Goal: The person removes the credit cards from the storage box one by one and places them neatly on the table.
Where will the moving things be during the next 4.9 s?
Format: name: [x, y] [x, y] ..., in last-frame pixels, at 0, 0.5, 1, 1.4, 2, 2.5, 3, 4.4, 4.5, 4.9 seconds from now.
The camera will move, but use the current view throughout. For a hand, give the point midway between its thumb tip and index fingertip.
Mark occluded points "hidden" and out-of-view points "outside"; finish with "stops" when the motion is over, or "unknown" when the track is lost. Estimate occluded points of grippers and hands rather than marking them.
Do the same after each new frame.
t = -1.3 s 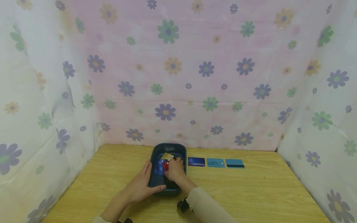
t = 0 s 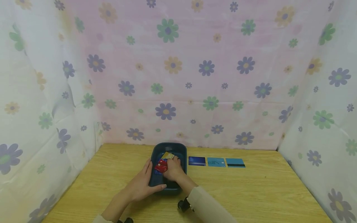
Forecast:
red VIP card: [163, 165] [164, 164] [163, 164] [163, 163] [163, 163] [165, 161] [168, 161] [182, 163] [183, 163] [188, 163]
right hand: [162, 171] [163, 165] [165, 158] [164, 159] [164, 158] [165, 157] [169, 157] [183, 159] [185, 160] [191, 161]

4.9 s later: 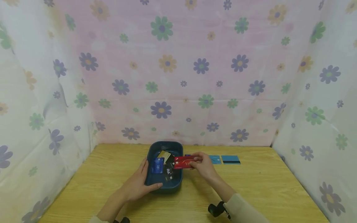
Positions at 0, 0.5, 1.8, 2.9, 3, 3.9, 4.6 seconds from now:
red VIP card: [184, 162] [189, 162] [194, 170] stops
right hand: [187, 159] [192, 159] [197, 167] [193, 167] [193, 167] [195, 166] [193, 164]

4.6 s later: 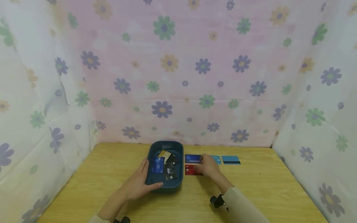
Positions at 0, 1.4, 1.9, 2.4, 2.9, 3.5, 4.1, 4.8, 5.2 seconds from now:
royal blue VIP card: [158, 165] [158, 165] [158, 165] [158, 165] [158, 165] [158, 165] [158, 166] [157, 171] [157, 172]
right hand: [193, 164] [186, 166] [177, 166] [172, 165] [161, 162] [157, 162] [156, 162] [155, 169] [156, 170]

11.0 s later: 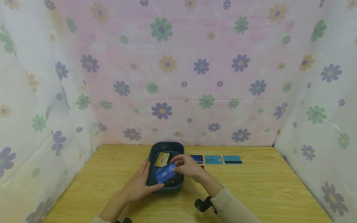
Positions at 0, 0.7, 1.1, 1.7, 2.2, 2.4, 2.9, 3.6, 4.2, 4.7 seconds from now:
royal blue VIP card: [167, 173] [175, 170] [178, 169] [183, 168] [188, 167] [190, 168] [197, 168] [208, 170] [215, 170] [216, 171]
right hand: [168, 167] [176, 163] [179, 163] [184, 162] [189, 162] [191, 162] [198, 163] [209, 165] [216, 166] [217, 167]

